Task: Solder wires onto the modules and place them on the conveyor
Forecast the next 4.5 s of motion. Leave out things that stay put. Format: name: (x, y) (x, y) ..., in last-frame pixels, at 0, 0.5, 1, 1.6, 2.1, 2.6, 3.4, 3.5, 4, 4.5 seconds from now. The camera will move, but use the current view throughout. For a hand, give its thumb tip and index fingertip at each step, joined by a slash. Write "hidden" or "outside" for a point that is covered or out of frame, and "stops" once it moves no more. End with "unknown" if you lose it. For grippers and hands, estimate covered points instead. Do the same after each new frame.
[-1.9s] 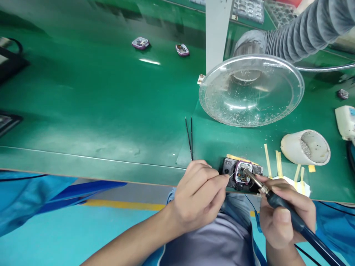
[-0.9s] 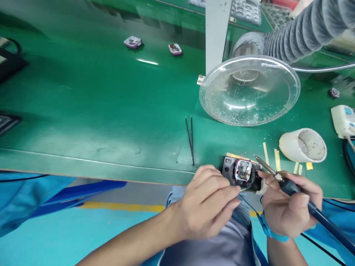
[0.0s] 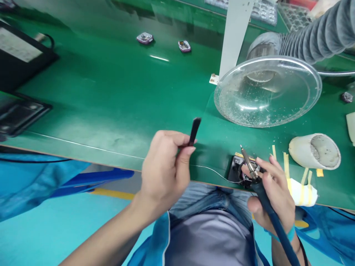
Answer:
blue-handled soldering iron: (268, 207) (279, 200) (278, 196) (303, 211) (295, 216) (311, 212) (297, 210) (297, 211) (295, 214) (295, 216)
black tweezers: (193, 136) (191, 149) (223, 162) (229, 178) (229, 180) (229, 180) (229, 179) (229, 179) (238, 175) (248, 171)
left hand: (190, 145)/(195, 143) (214, 156)/(219, 152) (237, 165)/(246, 165) (238, 168)/(249, 171) (237, 169)/(248, 172) (238, 169)/(248, 171) (240, 168)/(249, 170) (240, 168)/(250, 169) (242, 167)/(251, 169) (240, 168)/(253, 170)
right hand: (246, 199)/(267, 175) (253, 185)/(277, 165) (255, 184)/(277, 162) (295, 211)/(289, 180) (283, 209)/(275, 191) (307, 208)/(293, 186) (282, 205)/(281, 179) (284, 205)/(283, 180) (278, 206)/(278, 189) (278, 205)/(275, 190)

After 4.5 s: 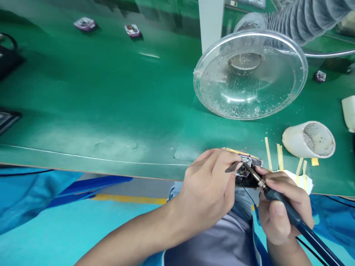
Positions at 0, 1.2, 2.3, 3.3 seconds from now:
blue-handled soldering iron: (287, 209) (293, 210) (292, 203) (287, 207)
black tweezers: (232, 167) (232, 158) (198, 162) (208, 175)
left hand: (229, 163)/(242, 165) (238, 161)/(243, 165) (222, 161)/(229, 157) (226, 163)/(235, 164)
right hand: (270, 199)/(266, 184) (275, 199)/(270, 182) (273, 194)/(281, 167) (272, 198)/(269, 183)

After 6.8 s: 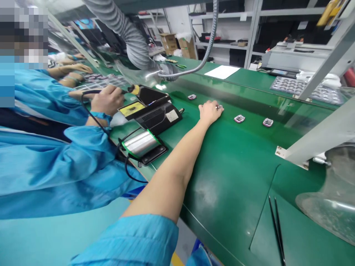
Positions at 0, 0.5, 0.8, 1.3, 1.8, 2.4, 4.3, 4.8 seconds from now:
thin silver solder wire: (202, 225) (202, 225) (202, 225) (202, 225) (202, 225) (202, 225) (224, 247) (226, 254)
small purple electronic module: (219, 108) (217, 109) (220, 113) (290, 254) outside outside stops
left hand: (222, 108)/(218, 108) (222, 112)/(217, 110) (225, 118)/(221, 111) (286, 260)/(306, 246) outside outside outside outside

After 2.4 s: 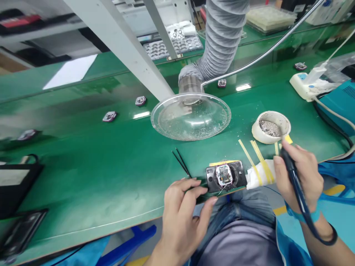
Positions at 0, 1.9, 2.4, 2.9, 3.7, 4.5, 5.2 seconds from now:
blue-handled soldering iron: (295, 181) (261, 190) (264, 182) (266, 178) (233, 192) (242, 186) (256, 188)
black tweezers: (183, 163) (183, 163) (183, 163) (185, 166) (176, 159) (189, 180) (197, 198)
thin silver solder wire: (130, 219) (123, 213) (123, 215) (132, 221) stops
left hand: (207, 195)/(207, 190) (205, 188)/(213, 183) (208, 201)/(218, 196) (174, 167)/(181, 158) (161, 176)/(168, 174) (206, 175)/(210, 172) (209, 179)/(213, 177)
right hand: (274, 161)/(292, 144) (249, 191)/(244, 177) (252, 182)/(248, 168) (254, 179)/(253, 161) (221, 193)/(219, 164) (229, 184)/(231, 156) (253, 193)/(242, 167)

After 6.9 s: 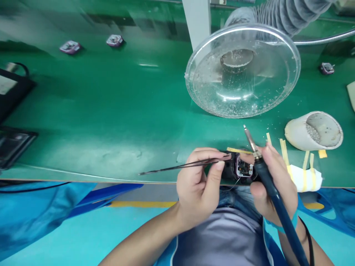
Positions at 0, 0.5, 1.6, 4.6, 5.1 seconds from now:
blue-handled soldering iron: (273, 194) (285, 195) (297, 205) hidden hidden
black tweezers: (186, 166) (202, 169) (211, 178) (192, 134) (192, 134)
left hand: (220, 161)/(224, 156) (229, 162)/(236, 160) (231, 164)/(241, 163) (86, 44)/(89, 40) (102, 52)/(96, 50)
right hand: (245, 189)/(266, 153) (258, 187)/(281, 152) (281, 197)/(270, 179) unknown

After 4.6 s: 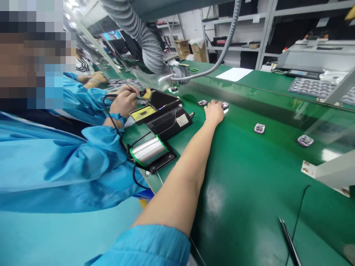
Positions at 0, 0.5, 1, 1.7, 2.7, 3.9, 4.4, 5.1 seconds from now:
black tweezers: (290, 242) (290, 242) (290, 242) (290, 242) (290, 242) (290, 242) (290, 262) (274, 242)
thin silver solder wire: (197, 251) (197, 251) (197, 251) (197, 251) (222, 257) outside outside outside
small purple electronic module: (224, 106) (224, 110) (283, 233) hidden hidden hidden hidden hidden
left hand: (221, 109)/(223, 107) (227, 116)/(225, 115) (283, 240)/(289, 220) unknown

